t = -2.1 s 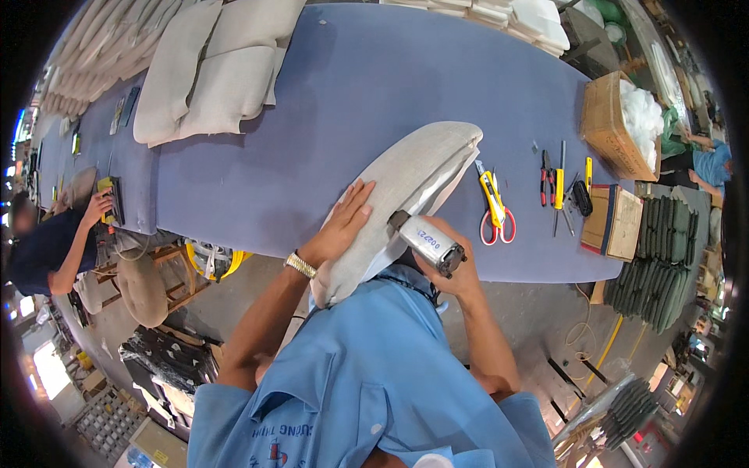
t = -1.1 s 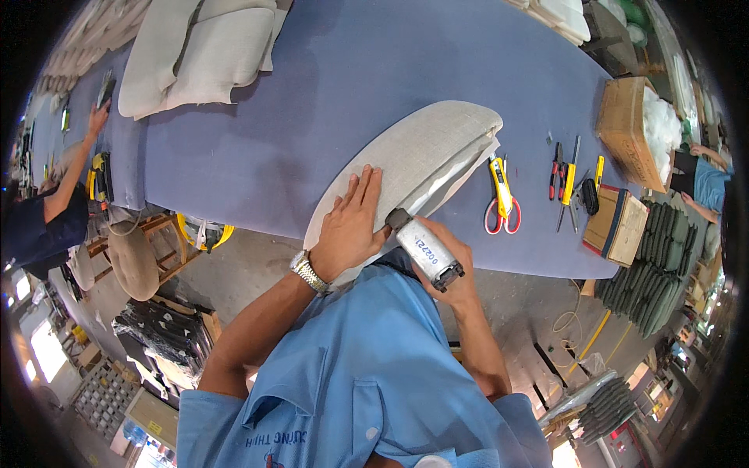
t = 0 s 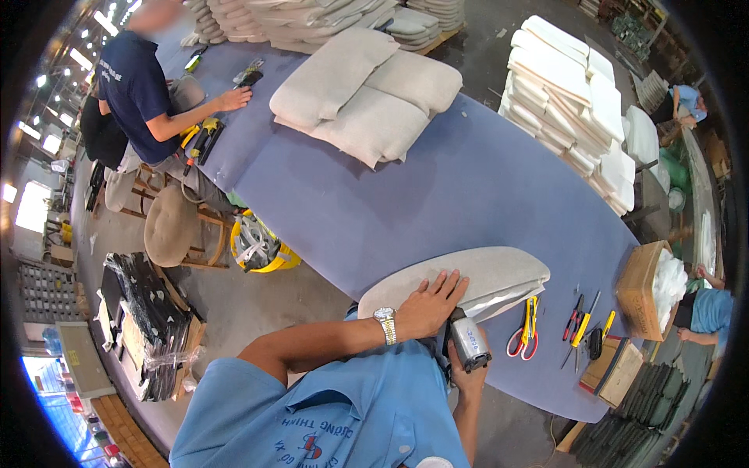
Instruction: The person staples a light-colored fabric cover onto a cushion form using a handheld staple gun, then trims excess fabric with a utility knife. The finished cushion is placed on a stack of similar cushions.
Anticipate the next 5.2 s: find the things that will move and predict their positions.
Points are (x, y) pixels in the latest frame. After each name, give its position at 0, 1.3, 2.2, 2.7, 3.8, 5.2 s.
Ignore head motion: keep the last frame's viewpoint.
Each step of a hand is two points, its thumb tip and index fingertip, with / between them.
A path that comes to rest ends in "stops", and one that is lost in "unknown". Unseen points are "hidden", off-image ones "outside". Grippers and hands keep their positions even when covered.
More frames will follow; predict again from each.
silver pneumatic staple gun: (467, 340) (441, 323) (443, 329) (442, 337) (433, 342) (411, 322)
left hand: (440, 314)/(465, 277) (427, 268)/(436, 262) (422, 302)/(441, 261) (418, 308)/(440, 268) (411, 312)/(445, 269) (396, 302)/(424, 262)
right hand: (450, 345)/(465, 327) (425, 327)/(453, 308) (422, 340)/(455, 306) (421, 342)/(450, 312) (415, 350)/(444, 319) (394, 328)/(430, 309)

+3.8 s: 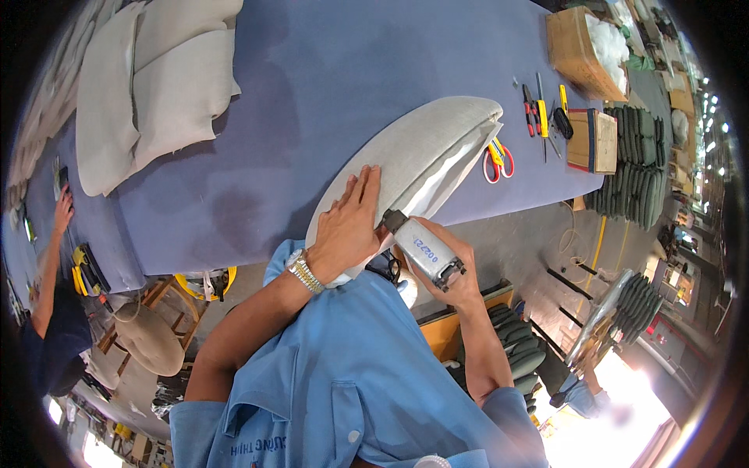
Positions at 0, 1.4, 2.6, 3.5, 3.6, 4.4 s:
silver pneumatic staple gun: (424, 249) (387, 248) (409, 250) (414, 262) (413, 265) (387, 253)
left hand: (377, 231)/(373, 164) (354, 230)/(345, 171) (372, 239)/(357, 176) (368, 249)/(360, 185) (368, 249)/(360, 185) (361, 246)/(351, 175)
right hand: (414, 269)/(416, 220) (378, 265)/(394, 221) (392, 270)/(409, 223) (403, 279)/(402, 232) (403, 280)/(403, 233) (384, 274)/(385, 229)

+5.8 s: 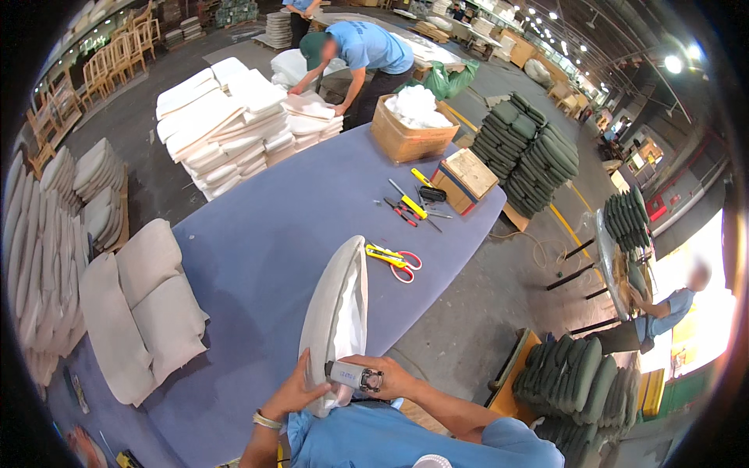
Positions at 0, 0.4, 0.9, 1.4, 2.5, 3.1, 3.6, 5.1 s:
silver pneumatic staple gun: (353, 376) (349, 375) (347, 378) (349, 381) (340, 385) (343, 389) (340, 390) (336, 397)
left hand: (331, 387)/(303, 350) (338, 385)/(303, 352) (341, 381)/(305, 349) (341, 386)/(306, 351) (343, 399)/(306, 355) (337, 391)/(305, 363) (336, 388)/(302, 362) (332, 404)/(300, 372)
right hand: (358, 392)/(341, 361) (362, 394)/(341, 361) (374, 391)/(347, 358) (369, 392)/(351, 364) (372, 410)/(348, 375) (365, 400)/(341, 371) (369, 398)/(344, 369) (358, 402)/(340, 375)

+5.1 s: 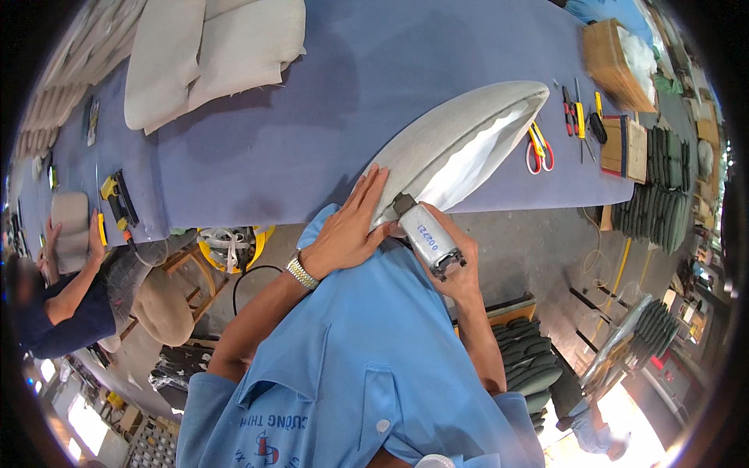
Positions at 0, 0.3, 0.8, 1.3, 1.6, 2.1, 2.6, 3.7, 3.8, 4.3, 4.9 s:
light gray fabric-covered cushion: (451, 150) (451, 148) (453, 145) (448, 145) (448, 146) (454, 138) (424, 128) (428, 155) (435, 164) (460, 100) (446, 87)
silver pneumatic staple gun: (428, 235) (431, 238) (419, 232) (416, 235) (407, 235) (422, 243) (520, 205) (571, 159) stops
left hand: (386, 229)/(382, 170) (384, 227)/(383, 169) (379, 226)/(383, 168) (383, 221)/(388, 170) (382, 219)/(388, 171) (377, 205)/(387, 170) (346, 197)/(337, 167) (346, 224)/(329, 210) (333, 207)/(314, 183) (398, 110)/(385, 103) (463, 127)/(439, 119)
right hand: (418, 248)/(426, 206) (418, 253)/(424, 208) (412, 249)/(415, 202) (416, 251)/(417, 205) (408, 255)/(410, 204) (421, 261)/(419, 205) (499, 216)/(511, 182) (499, 124)/(492, 91) (521, 151)/(513, 123) (490, 170)/(490, 140) (481, 135)/(487, 125)

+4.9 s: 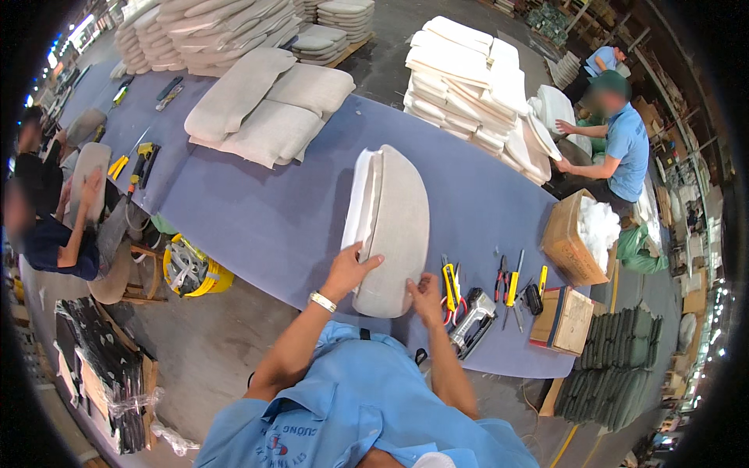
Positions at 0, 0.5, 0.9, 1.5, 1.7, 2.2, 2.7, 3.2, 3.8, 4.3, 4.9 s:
light gray fabric-covered cushion: (389, 229) (401, 245) (395, 243) (400, 235) (400, 240) (405, 244) (405, 245) (405, 247) (417, 235) (421, 226) (413, 236)
large yellow utility knife: (449, 285) (451, 277) (447, 274) (472, 227) (469, 205) (451, 197) (454, 197) (455, 205) (452, 247) (448, 276) (465, 253)
left hand: (380, 260)/(369, 251) (405, 293)/(387, 249) (407, 278)/(383, 244) (430, 180)/(423, 171) (425, 179)/(417, 179) (424, 174)/(418, 182) (426, 173)/(420, 183) (426, 174)/(420, 183) (427, 187)/(422, 196) (413, 168)/(410, 179) (436, 210)/(414, 214)
right hand: (407, 281)/(419, 276) (447, 284)/(457, 278) (437, 287)/(448, 279) (461, 227)/(460, 231) (454, 209)/(454, 212) (432, 198)/(440, 203) (437, 198)/(442, 201) (436, 208)/(442, 212) (429, 255)/(438, 256) (422, 280)/(429, 281) (435, 252)/(441, 257)

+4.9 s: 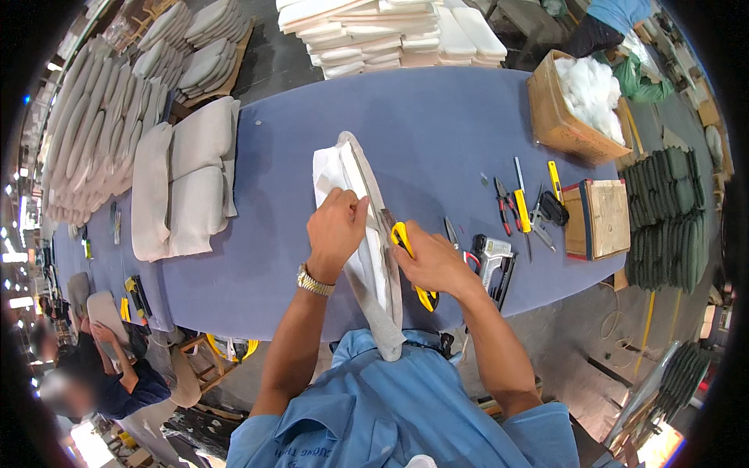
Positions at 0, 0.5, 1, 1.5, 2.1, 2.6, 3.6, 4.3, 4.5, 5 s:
large yellow utility knife: (411, 262) (410, 263) (408, 264) (410, 301) (436, 309) (449, 259) (429, 233) (432, 222) (426, 226) (411, 233)
red and black pliers: (507, 207) (507, 207) (507, 207) (507, 207) (507, 207) (507, 207) (507, 207) (510, 184) (497, 212) (465, 240)
left hand: (372, 198)/(352, 213) (373, 207)/(353, 222) (366, 197)/(363, 208) (363, 194)/(358, 206) (335, 215)/(341, 223) outside (431, 256)/(424, 241) (439, 232)/(435, 229) (429, 235)/(429, 229) (409, 243)/(414, 248)
right hand: (393, 249)/(408, 244) (393, 252)/(406, 246) (390, 256)/(404, 249) (396, 294)/(408, 285) (423, 303)/(427, 294) (460, 243)/(451, 236) (493, 207)/(504, 191) (541, 179)/(526, 172) (528, 216)/(507, 204) (463, 251)/(456, 247)

